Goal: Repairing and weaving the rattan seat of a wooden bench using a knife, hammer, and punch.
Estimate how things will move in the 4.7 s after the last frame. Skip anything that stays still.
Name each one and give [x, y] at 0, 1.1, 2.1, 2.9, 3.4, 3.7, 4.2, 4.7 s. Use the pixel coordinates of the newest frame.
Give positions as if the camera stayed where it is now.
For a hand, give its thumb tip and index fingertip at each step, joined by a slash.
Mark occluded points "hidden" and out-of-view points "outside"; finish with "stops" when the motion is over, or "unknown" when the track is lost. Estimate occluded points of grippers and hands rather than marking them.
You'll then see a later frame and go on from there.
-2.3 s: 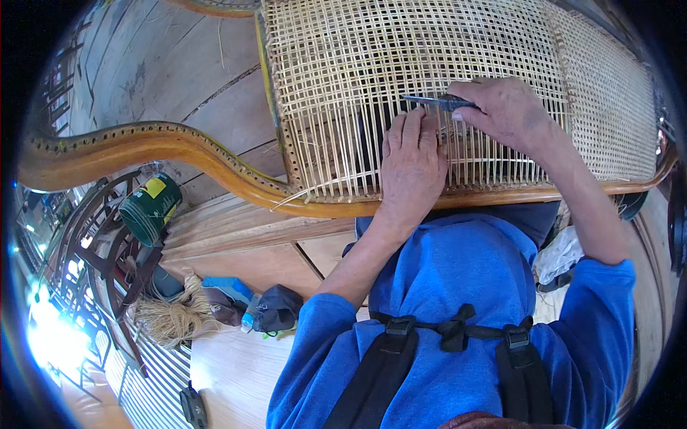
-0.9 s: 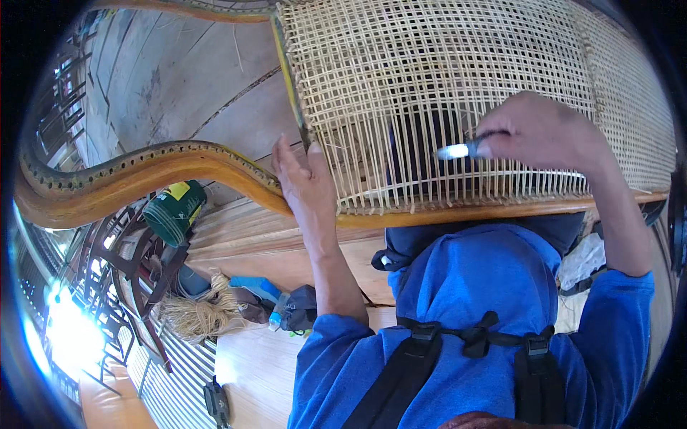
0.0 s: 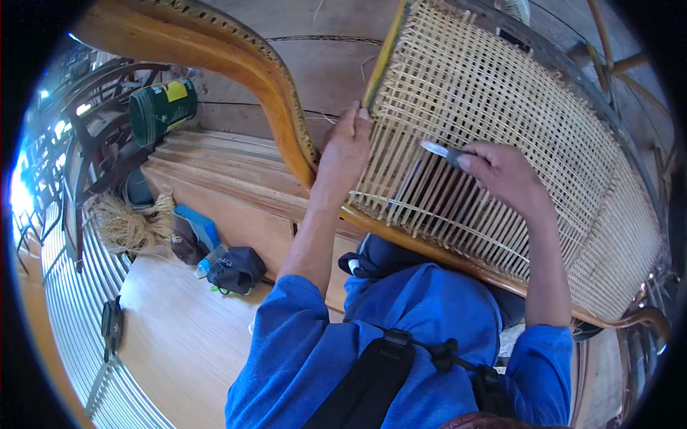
small knife with black handle: [453, 156] [545, 221] [538, 251] [533, 206] [539, 181] [543, 182] [554, 188] [556, 193]
hammer with ribbed dark grip: hidden hidden [460, 324] [531, 349] [538, 254] [539, 241] [540, 251] [543, 254]
left hand: [363, 114]/[356, 107] [484, 203]/[499, 178] [559, 258]/[573, 220] [556, 167]/[547, 167] [554, 141]/[538, 162] [555, 148]/[541, 169] [567, 149]/[552, 174] [571, 154]/[552, 176]
right hand: [467, 170]/[468, 173] [551, 234]/[550, 228] [467, 329]/[471, 326] [557, 338]/[550, 332] [527, 260]/[531, 252] [528, 244]/[531, 235] [532, 253]/[535, 242] [532, 255]/[536, 250]

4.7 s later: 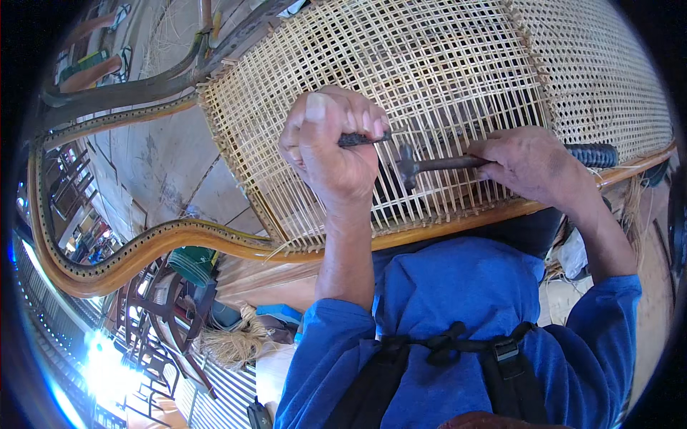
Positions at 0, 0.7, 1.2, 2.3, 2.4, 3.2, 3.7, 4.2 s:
small knife with black handle: [363, 138] [294, 159] [302, 161] [311, 165] [314, 165] [260, 182] [290, 164] [266, 180]
hammer with ribbed dark grip: [499, 160] [503, 170] [461, 163] [477, 162] [476, 164] [465, 177] [427, 151] [421, 171]
left hand: [316, 98]/[342, 131] [232, 139]/[267, 155] [251, 133]/[281, 151] [259, 128]/[288, 148] [263, 125]/[293, 146] [207, 164]/[231, 173] [250, 131]/[275, 149] [221, 158]/[243, 171]
right hand: [485, 174]/[488, 163] [485, 181]/[492, 168] [449, 179]/[440, 158] [446, 174]/[448, 161] [448, 175]/[450, 162] [440, 194]/[444, 182] [411, 175]/[407, 163] [399, 185]/[398, 173]

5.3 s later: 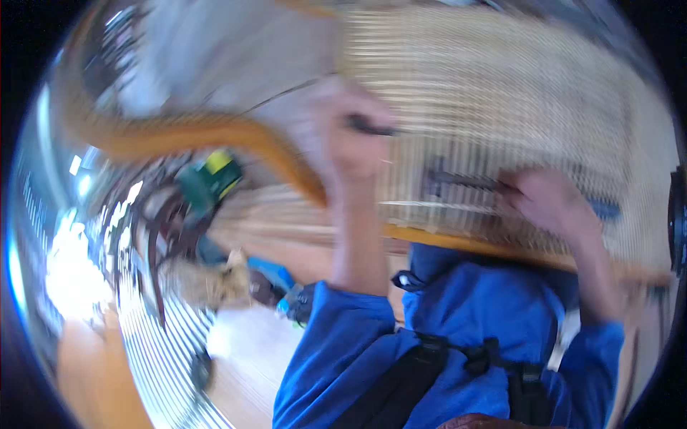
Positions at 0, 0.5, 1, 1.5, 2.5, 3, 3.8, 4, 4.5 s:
small knife with black handle: [372, 127] [379, 111] [409, 110] [423, 106] [374, 102] [390, 109] [367, 109] [364, 112] [387, 113]
hammer with ribbed dark grip: [517, 190] [533, 195] [528, 194] [516, 174] [508, 180] [492, 160] [484, 168] [487, 169] [501, 176]
left hand: [369, 94]/[376, 116] [388, 85]/[403, 114] [379, 54]/[394, 85] [406, 53]/[414, 82] [335, 52]/[352, 79] [362, 61]/[377, 86] [339, 63]/[349, 88] [334, 66]/[348, 90] [358, 67]/[367, 93]
right hand: [509, 193]/[506, 182] [518, 203]/[515, 192] [505, 199]/[508, 191] [490, 180]/[492, 173] [480, 184]/[481, 176] [460, 170]/[464, 162] [450, 173]/[454, 167] [455, 174]/[461, 168] [466, 180]/[470, 172]

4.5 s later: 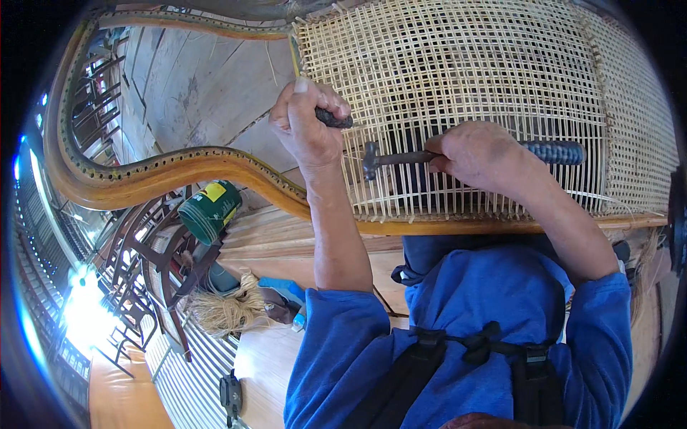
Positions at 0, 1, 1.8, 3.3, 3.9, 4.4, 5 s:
small knife with black handle: [337, 120] [408, 112] [392, 119] [555, 202] [570, 224] [579, 255] [489, 88]
hammer with ribbed dark grip: [472, 154] [522, 168] [546, 174] [585, 216] [583, 254] [589, 274] [580, 158]
left hand: [299, 84]/[315, 106] [370, 49]/[391, 77] [347, 76]/[368, 98] [569, 211]/[557, 211] [582, 240]/[578, 227] [588, 269]/[586, 259] [471, 28]/[474, 62]
right hand: [437, 166]/[441, 156] [488, 173]/[497, 165] [512, 177]/[518, 167] [583, 217]/[578, 227] [578, 260]/[579, 259] [585, 272]/[582, 271] [556, 160]/[571, 158]

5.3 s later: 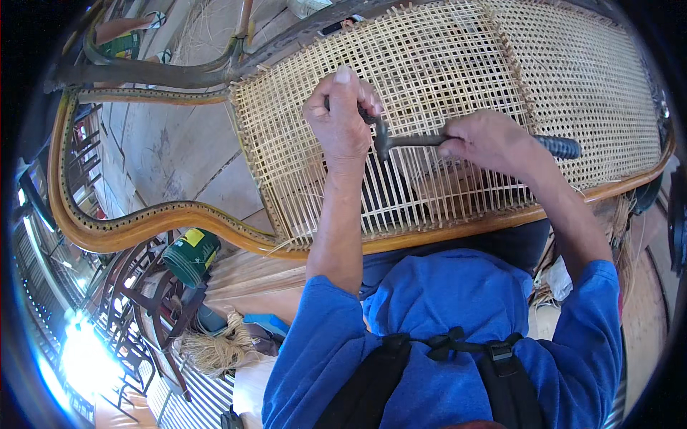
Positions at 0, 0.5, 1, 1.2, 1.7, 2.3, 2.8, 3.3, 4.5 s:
small knife with black handle: [368, 115] [383, 111] [354, 119] [377, 122] [389, 118] [395, 127] [396, 131] [420, 124] [457, 121]
hammer with ribbed dark grip: [478, 142] [490, 161] [499, 172] [499, 171] [496, 159] [493, 172] [503, 170] [510, 166] [533, 175]
left hand: [341, 69]/[356, 97] [353, 60]/[367, 91] [304, 73]/[331, 102] [335, 73]/[358, 103] [363, 68]/[375, 102] [370, 78]/[381, 111] [373, 80]/[385, 114] [400, 74]/[411, 110] [440, 63]/[453, 103]
right hand: [447, 159]/[465, 152] [457, 169]/[474, 162] [470, 183]/[484, 175] [469, 182]/[484, 175] [464, 166]/[482, 158] [464, 180]/[478, 172] [472, 178]/[489, 171] [482, 171]/[498, 165] [508, 181]/[522, 177]

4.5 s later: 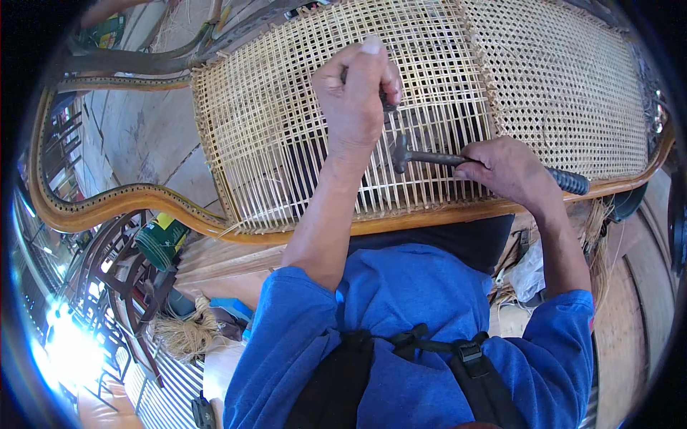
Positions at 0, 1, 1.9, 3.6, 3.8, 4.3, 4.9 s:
small knife with black handle: [385, 102] [381, 87] [362, 86] [432, 81] [444, 79] [428, 52] [236, 151]
hammer with ribbed dark grip: [491, 167] [488, 155] [477, 152] [512, 145] [514, 152] [517, 143] [434, 175]
left hand: [367, 41]/[383, 84] [353, 25]/[371, 67] [330, 28]/[349, 66] [419, 20]/[425, 55] [432, 15]/[440, 55] [454, 27]/[459, 64] [195, 130]/[219, 143]
right hand: [461, 171]/[479, 169] [456, 157]/[473, 154] [445, 160]/[460, 155] [487, 149]/[504, 152] [491, 154]/[507, 154] [497, 148]/[511, 151] [406, 182]/[432, 177]

